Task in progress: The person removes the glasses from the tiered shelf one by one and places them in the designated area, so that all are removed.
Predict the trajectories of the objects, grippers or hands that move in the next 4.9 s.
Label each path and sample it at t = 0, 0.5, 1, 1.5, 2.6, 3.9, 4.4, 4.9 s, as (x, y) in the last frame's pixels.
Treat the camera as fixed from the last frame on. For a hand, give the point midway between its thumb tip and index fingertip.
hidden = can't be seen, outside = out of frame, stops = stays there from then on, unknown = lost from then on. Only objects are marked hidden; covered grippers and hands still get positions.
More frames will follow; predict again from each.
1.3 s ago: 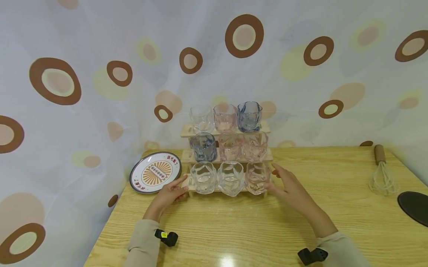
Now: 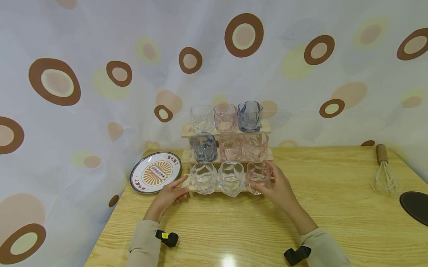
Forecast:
pink faceted glass: (257, 177) (260, 178) (281, 177) (293, 166) (282, 150) stops
right hand: (261, 171) (262, 171) (284, 170) (296, 158) (285, 144) (289, 146) (297, 139) (288, 148)

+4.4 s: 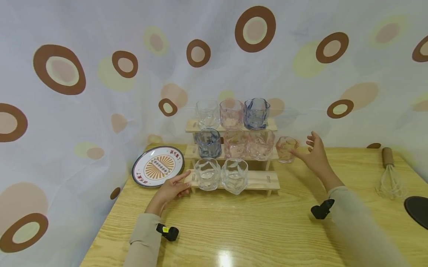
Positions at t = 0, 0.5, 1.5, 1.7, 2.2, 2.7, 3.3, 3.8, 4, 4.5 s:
clear faceted glass: (235, 176) (235, 176) (235, 176) (234, 176) (234, 175) (235, 176) (240, 179) (256, 182) (266, 182) (298, 177)
right hand: (303, 139) (294, 148) (246, 171) (243, 169) (241, 168) (242, 168) (246, 172) (262, 174) (273, 175) (304, 168)

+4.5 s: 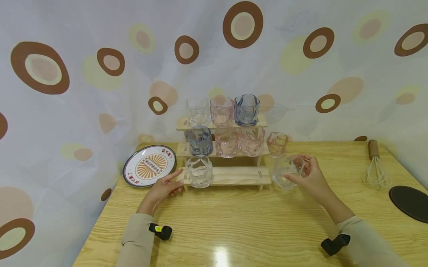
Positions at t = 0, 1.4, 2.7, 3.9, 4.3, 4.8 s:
clear faceted glass: (288, 172) (300, 144) stops
right hand: (294, 163) (305, 137) (303, 139) (317, 139) (308, 147) (273, 168)

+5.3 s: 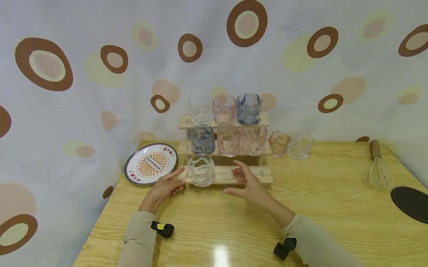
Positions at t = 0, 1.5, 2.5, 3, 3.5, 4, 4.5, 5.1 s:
clear faceted glass: (201, 170) (201, 170) (237, 185) (280, 183) (325, 165) (335, 151) (327, 147) (324, 147)
right hand: (233, 173) (206, 164) (240, 178) (284, 175) (328, 155) (336, 143) (329, 139) (325, 140)

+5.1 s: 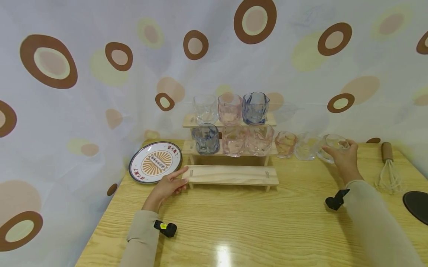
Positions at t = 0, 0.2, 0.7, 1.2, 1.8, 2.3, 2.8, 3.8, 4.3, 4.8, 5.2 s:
pink faceted glass: (259, 139) (259, 139) (259, 139) (259, 139) (259, 139) (259, 139) (259, 139) (260, 141) (262, 141) (279, 145) (294, 148)

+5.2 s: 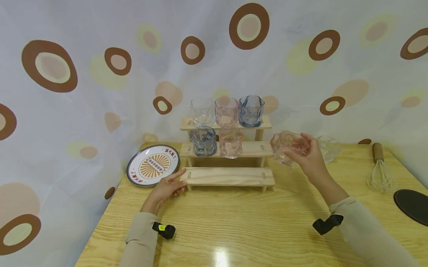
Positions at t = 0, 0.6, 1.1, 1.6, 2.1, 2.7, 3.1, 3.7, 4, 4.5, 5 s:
pink faceted glass: (288, 148) (286, 162) stops
right hand: (295, 141) (290, 155) (287, 156) (287, 156) (286, 155) (295, 148) (283, 141) (247, 139) (237, 138) (234, 135) (241, 136)

